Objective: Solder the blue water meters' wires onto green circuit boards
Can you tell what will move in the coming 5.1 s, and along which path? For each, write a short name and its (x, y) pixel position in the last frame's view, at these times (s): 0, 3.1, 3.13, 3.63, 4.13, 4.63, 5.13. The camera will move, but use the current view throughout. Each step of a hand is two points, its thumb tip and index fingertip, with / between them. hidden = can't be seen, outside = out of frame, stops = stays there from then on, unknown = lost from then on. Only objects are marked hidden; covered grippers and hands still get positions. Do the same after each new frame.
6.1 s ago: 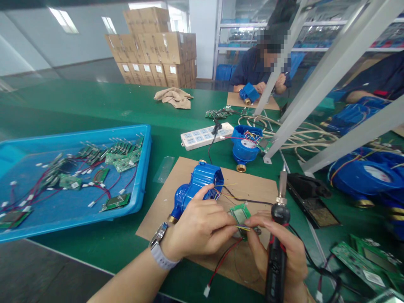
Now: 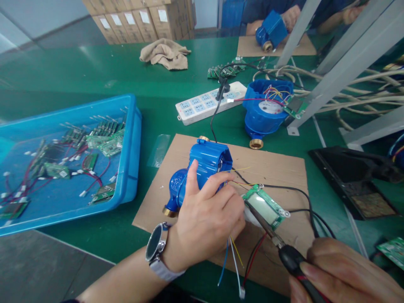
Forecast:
black and red soldering iron: hidden hidden hidden hidden (314, 286) (343, 274) outside
green circuit board with display: (265, 207) (266, 207) (266, 207) (265, 209) (265, 210) (260, 208) (264, 216)
thin coloured meter wires: (232, 248) (232, 249) (232, 249) (232, 248) (230, 253) (231, 258) (234, 255)
left hand: (239, 203)/(236, 211) (240, 203)/(237, 210) (240, 203)/(237, 211) (240, 204)/(237, 211) (247, 208)/(243, 208) (252, 233)/(246, 227) (250, 221)/(243, 222)

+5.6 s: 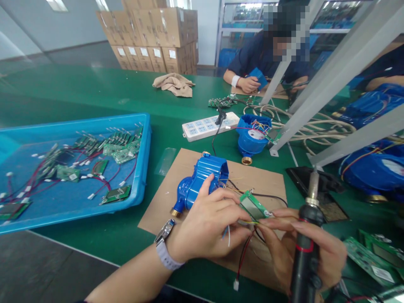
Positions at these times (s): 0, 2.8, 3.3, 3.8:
black and red soldering iron: (307, 237) hidden hidden (275, 237)
thin coloured meter wires: (245, 223) (232, 238) stops
left hand: (250, 225)/(249, 224) (235, 206)/(235, 210) stops

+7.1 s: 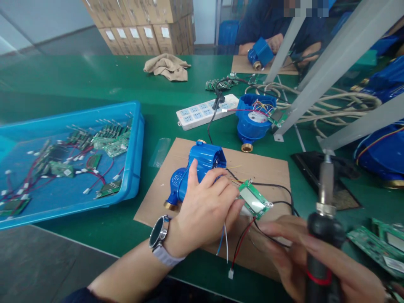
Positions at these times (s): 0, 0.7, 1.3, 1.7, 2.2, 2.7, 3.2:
black and red soldering iron: hidden (306, 234) (304, 226) (307, 224) (308, 229) (300, 227) (294, 227)
thin coloured meter wires: (224, 236) (247, 217) (248, 216) (249, 218) (248, 221) (248, 225) (246, 225)
left hand: (241, 198)/(235, 199) (243, 216)/(238, 218) (236, 210)/(234, 216) (237, 211)/(237, 218) (237, 214)/(236, 221) (241, 219)/(241, 225) (241, 220)/(241, 223)

